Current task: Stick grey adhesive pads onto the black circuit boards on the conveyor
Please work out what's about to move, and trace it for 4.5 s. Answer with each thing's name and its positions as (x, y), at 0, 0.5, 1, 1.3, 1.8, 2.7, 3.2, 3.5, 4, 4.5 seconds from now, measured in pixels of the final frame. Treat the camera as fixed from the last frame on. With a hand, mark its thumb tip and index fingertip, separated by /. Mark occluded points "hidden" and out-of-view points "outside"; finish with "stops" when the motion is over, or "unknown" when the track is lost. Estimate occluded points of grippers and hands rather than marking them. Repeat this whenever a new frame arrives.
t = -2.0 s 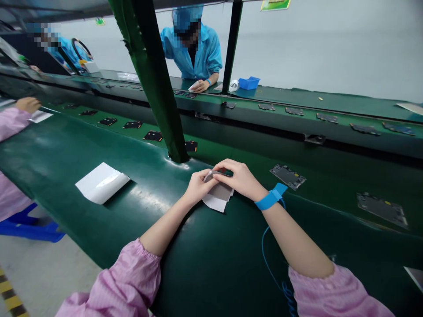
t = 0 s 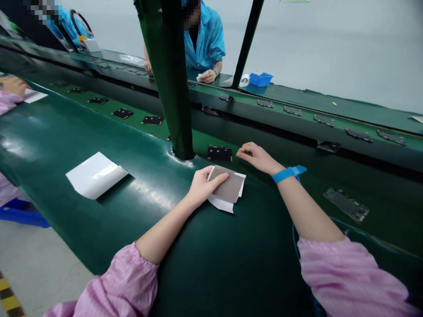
right hand: (235, 153)/(237, 157) (231, 152)/(236, 156) (238, 152)/(239, 153) (233, 169)/(236, 173) (234, 147)/(235, 151) (223, 150)/(226, 146) (232, 168)/(235, 171) (230, 169)/(233, 172) (231, 168)/(235, 172) (229, 152)/(234, 156)

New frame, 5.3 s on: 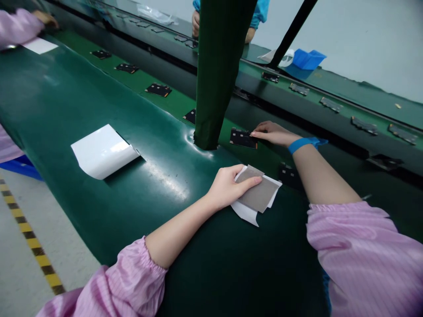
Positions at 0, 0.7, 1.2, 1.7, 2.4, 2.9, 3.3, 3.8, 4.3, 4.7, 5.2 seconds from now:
black circuit board: (243, 138) (243, 138) (243, 138) (243, 138) (243, 138) (243, 138) (243, 138) outside hidden hidden hidden
black circuit board: (191, 116) (191, 116) (191, 116) (191, 116) (191, 116) (191, 116) (191, 116) (191, 116) outside outside outside
black circuit board: (159, 90) (159, 90) (159, 90) (159, 90) (159, 90) (159, 90) (159, 90) (159, 90) (159, 90) (159, 90) (342, 189)
left hand: (262, 178)/(258, 180) (262, 178)/(256, 180) (261, 178)/(255, 180) (262, 178)/(255, 181) (259, 178)/(251, 179) (261, 179)/(245, 177) (261, 180)/(246, 175) (262, 179)/(248, 176) stops
right hand: (247, 135)/(254, 140) (263, 168)/(263, 171) (261, 148)/(260, 151) (232, 133)/(232, 137) (310, 158)/(306, 158) unknown

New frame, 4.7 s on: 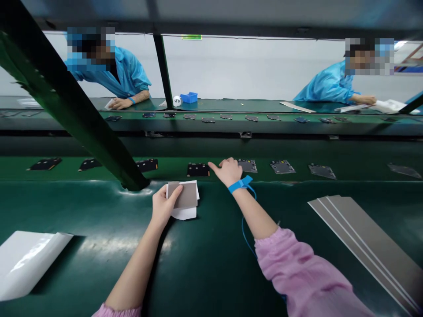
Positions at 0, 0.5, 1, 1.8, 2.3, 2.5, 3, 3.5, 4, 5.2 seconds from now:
black circuit board: (198, 169) (204, 168) (218, 159) (225, 171) stops
right hand: (209, 163)/(219, 168) (204, 170)/(216, 165) (222, 155)/(223, 150) (178, 180)/(179, 183) (191, 163)/(192, 167) (191, 160)/(194, 164) (194, 161)/(197, 164) (197, 158)/(198, 158) (174, 182)/(180, 185) (175, 160)/(178, 162)

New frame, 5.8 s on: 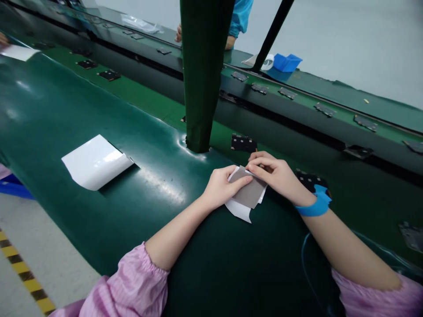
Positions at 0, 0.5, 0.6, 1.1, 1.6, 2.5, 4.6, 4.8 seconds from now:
black circuit board: (311, 181) (311, 181) (311, 181) (311, 181) (311, 181) (311, 181) outside outside
black circuit board: (158, 88) (158, 88) (158, 88) (158, 88) (158, 88) (227, 143) (322, 173) (322, 173)
right hand: (247, 164)/(246, 171) (248, 149)/(248, 154) (235, 137)/(236, 142) (219, 127)/(220, 129) (225, 133)/(226, 134) (241, 143)/(241, 147) outside outside

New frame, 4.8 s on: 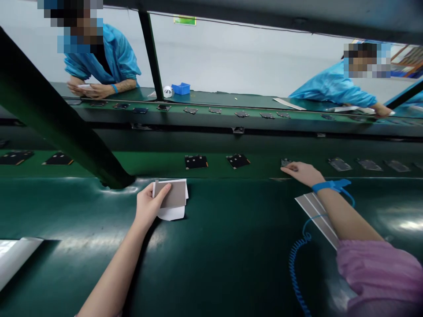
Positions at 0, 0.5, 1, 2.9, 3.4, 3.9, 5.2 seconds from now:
black circuit board: (290, 165) (341, 166) (341, 166) (341, 166) (341, 166) (341, 166) hidden
black circuit board: (238, 160) (257, 149) (297, 160) (297, 160) (297, 160) (297, 160) hidden
black circuit board: (196, 161) (196, 161) (203, 163) (259, 165) stops
right hand: (283, 166)/(286, 167) (249, 154)/(254, 150) (206, 161)/(216, 157) unknown

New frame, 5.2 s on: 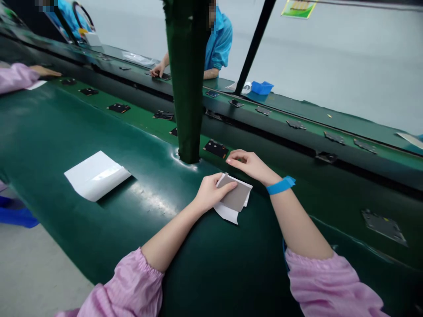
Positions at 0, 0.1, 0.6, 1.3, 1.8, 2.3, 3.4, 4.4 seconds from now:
right hand: (227, 162)/(227, 167) (226, 166)/(228, 172) (225, 173)/(229, 177) (225, 175)/(228, 179) (247, 160)/(252, 165) (255, 161)/(258, 167) (246, 185)/(243, 190) (247, 183)/(247, 187)

